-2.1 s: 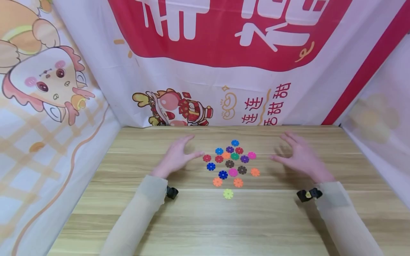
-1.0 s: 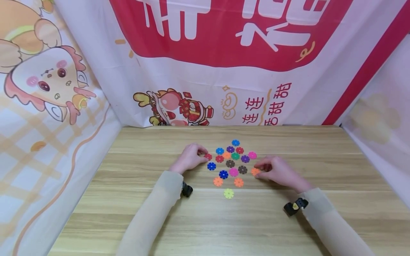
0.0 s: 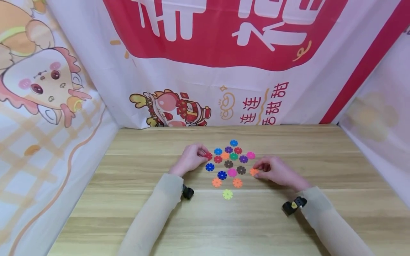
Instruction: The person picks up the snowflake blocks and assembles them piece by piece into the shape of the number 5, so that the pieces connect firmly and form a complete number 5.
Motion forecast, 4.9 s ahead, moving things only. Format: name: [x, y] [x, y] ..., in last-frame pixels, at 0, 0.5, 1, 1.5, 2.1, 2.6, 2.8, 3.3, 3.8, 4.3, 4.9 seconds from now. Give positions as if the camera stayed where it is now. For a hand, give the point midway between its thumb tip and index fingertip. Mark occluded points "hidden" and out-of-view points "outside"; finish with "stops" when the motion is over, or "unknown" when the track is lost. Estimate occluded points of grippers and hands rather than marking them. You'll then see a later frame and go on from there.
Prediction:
red snowflake block: [209, 156] [212, 156] [217, 159] [218, 162] [220, 164] [222, 164] [223, 164] [224, 165] [225, 166] [228, 163] [229, 163]
orange snowflake block: [254, 171] [254, 172] [254, 171] [248, 168] [242, 161] [235, 163] [234, 163] [233, 164] [232, 164] [235, 163] [236, 163]
left hand: [206, 155] [207, 157] [213, 160] [214, 164] [218, 165] [219, 165] [220, 165] [222, 166] [222, 166] [224, 163] [225, 164]
right hand: [250, 172] [250, 172] [250, 171] [245, 166] [241, 159] [234, 161] [232, 161] stops

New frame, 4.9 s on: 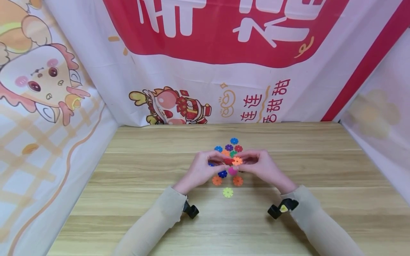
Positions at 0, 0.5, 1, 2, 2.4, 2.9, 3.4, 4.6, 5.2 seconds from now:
dark blue snowflake block: [211, 164] [211, 164] [210, 165] [212, 164] [217, 163] [223, 162] [225, 163] [226, 163] [230, 163]
left hand: [225, 162] [210, 158] [209, 163] [209, 163] [213, 160] [218, 159] [219, 159] [221, 160] [224, 160]

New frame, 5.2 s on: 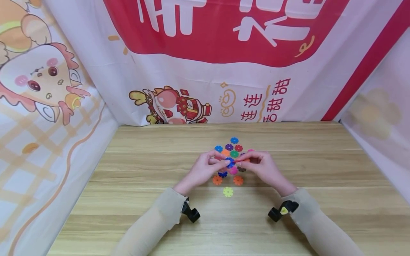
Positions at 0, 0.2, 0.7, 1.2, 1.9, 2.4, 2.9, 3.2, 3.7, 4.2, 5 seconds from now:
orange snowflake block: [217, 181] [217, 181] [217, 181] [217, 180] [219, 179] [220, 172] [221, 167] stops
left hand: [224, 159] [221, 159] [215, 172] [216, 179] [215, 178] [218, 173] [216, 167] [218, 166] stops

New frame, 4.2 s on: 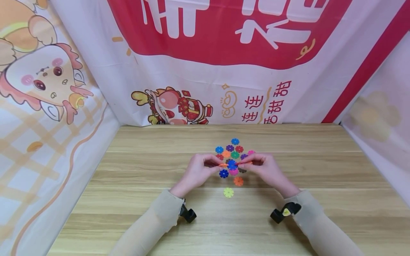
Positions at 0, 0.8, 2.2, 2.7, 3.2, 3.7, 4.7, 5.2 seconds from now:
red snowflake block: [240, 164] [240, 166] [240, 167] [241, 167] [246, 165] [250, 164] stops
orange snowflake block: [249, 163] [247, 166] [248, 167] [250, 167] [253, 165] [257, 164] stops
dark blue snowflake block: [232, 165] [232, 167] [232, 168] [233, 168] [238, 166] [242, 165] stops
orange snowflake block: [224, 166] [224, 167] [225, 168] [226, 168] [230, 166] [234, 165] stops

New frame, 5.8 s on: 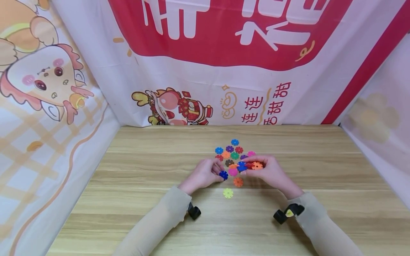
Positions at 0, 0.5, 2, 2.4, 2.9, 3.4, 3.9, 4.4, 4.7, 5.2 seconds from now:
dark blue snowflake block: [224, 175] [225, 171] [226, 166] [228, 167] [229, 168] [229, 169] [229, 167] [229, 165] stops
left hand: [221, 175] [221, 169] [223, 162] [224, 163] [225, 165] [225, 166] [225, 164] [223, 158] [218, 153] [216, 150]

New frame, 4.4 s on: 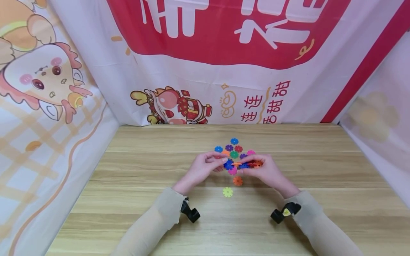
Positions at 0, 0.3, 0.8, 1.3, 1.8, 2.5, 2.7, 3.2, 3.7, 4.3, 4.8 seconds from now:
red snowflake block: [252, 164] [253, 164] [254, 164] [255, 162] [255, 162] [257, 160] [258, 160] [254, 169] [249, 179] stops
orange snowflake block: [258, 164] [259, 163] [261, 164] [262, 162] [262, 162] [263, 161] [264, 160] [259, 172] [254, 184] stops
dark blue snowflake block: [244, 166] [245, 165] [247, 164] [248, 162] [248, 162] [248, 163] [248, 163] [248, 163] [244, 175] stops
dark blue snowflake block: [229, 164] [230, 163] [231, 163] [232, 162] [232, 161] [233, 160] [233, 158] [233, 158] [233, 161] [235, 162] [232, 166]
red snowflake block: [219, 158] [219, 158] [219, 158] [219, 157] [219, 158] [225, 162] [228, 163] stops
left hand: [223, 157] [217, 152] [215, 149] [217, 157] [217, 158] [222, 164] [224, 164] stops
right hand: [236, 165] [237, 164] [239, 164] [239, 162] [239, 162] [241, 159] [242, 158] [239, 161] [233, 164] [235, 159] [233, 164]

